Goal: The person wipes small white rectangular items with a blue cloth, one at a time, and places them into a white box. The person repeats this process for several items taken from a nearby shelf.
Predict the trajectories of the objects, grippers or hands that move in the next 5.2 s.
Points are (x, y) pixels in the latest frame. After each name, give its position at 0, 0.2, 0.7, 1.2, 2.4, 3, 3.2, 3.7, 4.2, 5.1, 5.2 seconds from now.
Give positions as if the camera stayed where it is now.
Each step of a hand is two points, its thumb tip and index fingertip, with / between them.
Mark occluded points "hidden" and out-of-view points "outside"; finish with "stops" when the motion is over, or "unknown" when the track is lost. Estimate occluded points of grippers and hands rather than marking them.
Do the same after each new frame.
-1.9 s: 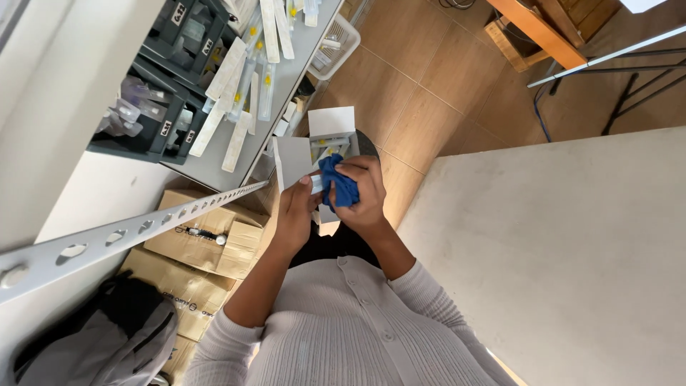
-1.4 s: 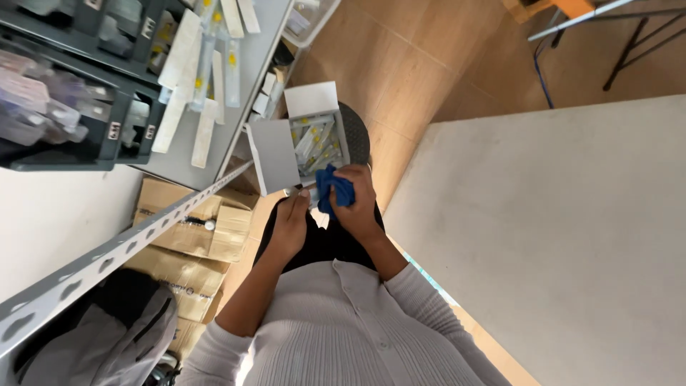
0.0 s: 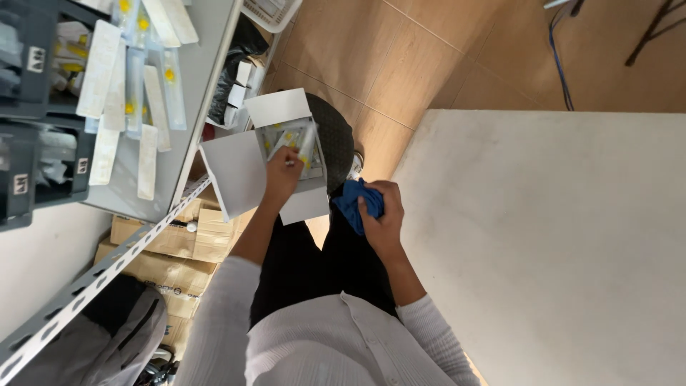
blue cloth: (358, 204) (326, 202) (265, 248) (250, 280) (208, 266) (346, 208) (359, 207) (364, 207) (357, 200) (244, 213) (214, 247)
white sealed needle packet: (307, 147) (311, 156) (272, 219) (203, 214) (214, 263) (298, 164) (307, 149) (313, 152) (313, 152) hidden hidden
white sealed needle packet: hidden hidden hidden hidden hidden hidden hidden hidden (301, 129) (258, 243) (227, 196)
left hand: (299, 159)/(294, 158) (308, 186)/(308, 184) (273, 248)/(276, 237) (198, 241)/(185, 223) (181, 247)/(223, 237) (302, 182)/(295, 160) (310, 170)/(305, 153) (304, 149)/(301, 131) (304, 145)/(300, 128) (208, 230)/(262, 190) (159, 233)/(228, 179)
right hand: (361, 198)/(368, 187) (321, 202)/(331, 187) (267, 230)/(259, 216) (255, 281)/(235, 277) (203, 270)/(190, 266) (348, 198)/(352, 189) (358, 201)/(363, 190) (361, 204)/(363, 191) (353, 196)/(356, 183) (237, 207)/(244, 187) (215, 255)/(205, 236)

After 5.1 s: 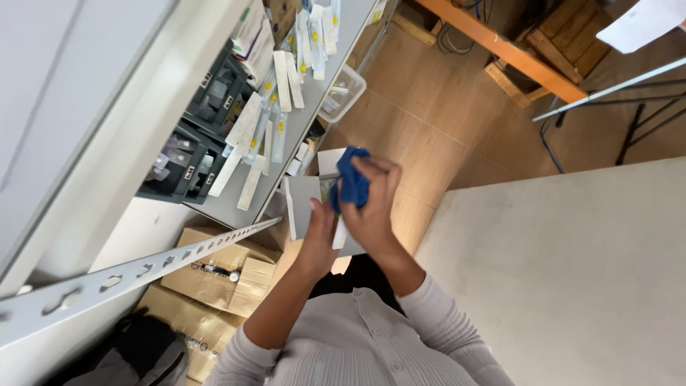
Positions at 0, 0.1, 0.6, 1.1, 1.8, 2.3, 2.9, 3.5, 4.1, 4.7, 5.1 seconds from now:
blue cloth: (352, 179) (323, 205) (348, 220) (355, 205) (340, 209) (392, 224) (394, 238) (358, 223) (334, 215) (327, 219) (338, 192)
white sealed needle packet: (340, 222) (334, 173) (338, 186) (339, 170) (329, 195) (320, 191) hidden hidden hidden hidden hidden
white sealed needle packet: (251, 182) (251, 182) (251, 182) (251, 182) (251, 182) (251, 182) (251, 182) (252, 170) (324, 174) (339, 175) (325, 208)
left hand: (311, 202)/(344, 185) (289, 188)/(329, 167) (329, 201)/(339, 176) (342, 221)/(346, 201) (325, 226)/(331, 214) (321, 204)/(322, 192) (335, 207)/(330, 197) (259, 192)/(243, 165) (307, 201)/(313, 183) (317, 218)/(328, 199) (319, 213)/(325, 200)
right hand: (344, 178)/(359, 156) (318, 216)/(324, 190) (338, 222)/(358, 196) (346, 199)/(358, 182) (334, 213)/(345, 199) (392, 228)/(399, 210) (397, 245)/(399, 224) (365, 228)/(364, 206) (331, 219)/(341, 196) (321, 225)/(325, 210) (335, 195)/(340, 178)

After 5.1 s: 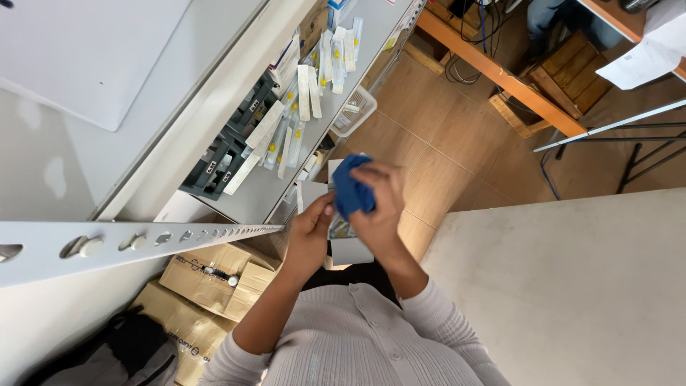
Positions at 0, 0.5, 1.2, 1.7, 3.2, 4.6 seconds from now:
blue cloth: (353, 186) (368, 197) (352, 206) (380, 209) (394, 191) (408, 228)
white sealed needle packet: (336, 206) (339, 179) (330, 163) (324, 191) (347, 210) (351, 194)
left hand: (332, 207)/(337, 196) (319, 193)/(333, 183) (325, 188)/(327, 173) (315, 196)/(326, 182) (346, 223)/(344, 201) (352, 224)/(346, 216)
right hand: (349, 189)/(356, 172) (366, 195)/(383, 166) (336, 243)/(363, 180) (365, 216)/(390, 194) (385, 194)/(395, 177) (401, 231)/(408, 217)

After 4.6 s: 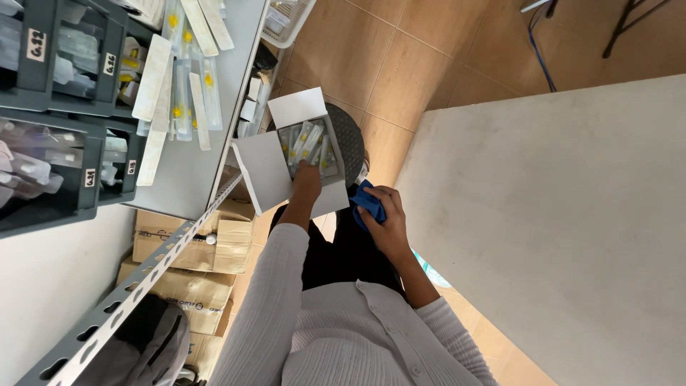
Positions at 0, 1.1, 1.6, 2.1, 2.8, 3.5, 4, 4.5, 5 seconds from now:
blue cloth: (368, 203) (358, 206) (327, 209) (302, 206) (297, 188) (260, 252) (244, 253) (248, 256) (261, 251)
white sealed needle packet: (199, 112) (199, 112) (199, 112) (209, 135) (284, 203) (272, 260) (257, 256) (258, 176) (272, 171)
left hand: (317, 182)/(310, 174) (271, 152)/(280, 140) (211, 166)/(192, 151) (193, 178)/(190, 181) (250, 258)/(244, 264) (218, 224)/(248, 193) (159, 278)/(213, 189) (201, 264)/(243, 202) (249, 246)/(249, 228)
right hand: (361, 208)/(366, 189) (350, 209)/(355, 191) (318, 214)/(322, 193) (292, 214)/(294, 190) (285, 196)/(285, 176) (251, 273)/(250, 246) (244, 265)/(229, 247) (248, 265)/(238, 243) (258, 259)/(249, 240)

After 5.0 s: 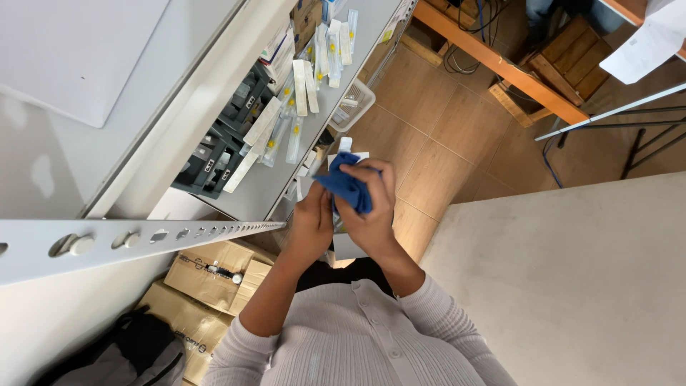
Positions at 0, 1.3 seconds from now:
blue cloth: (347, 183) (409, 231)
white sealed needle packet: (341, 163) (352, 188)
left hand: (327, 196)/(331, 181) (344, 195)/(352, 181)
right hand: (341, 193)/(344, 169) (405, 223)/(410, 219)

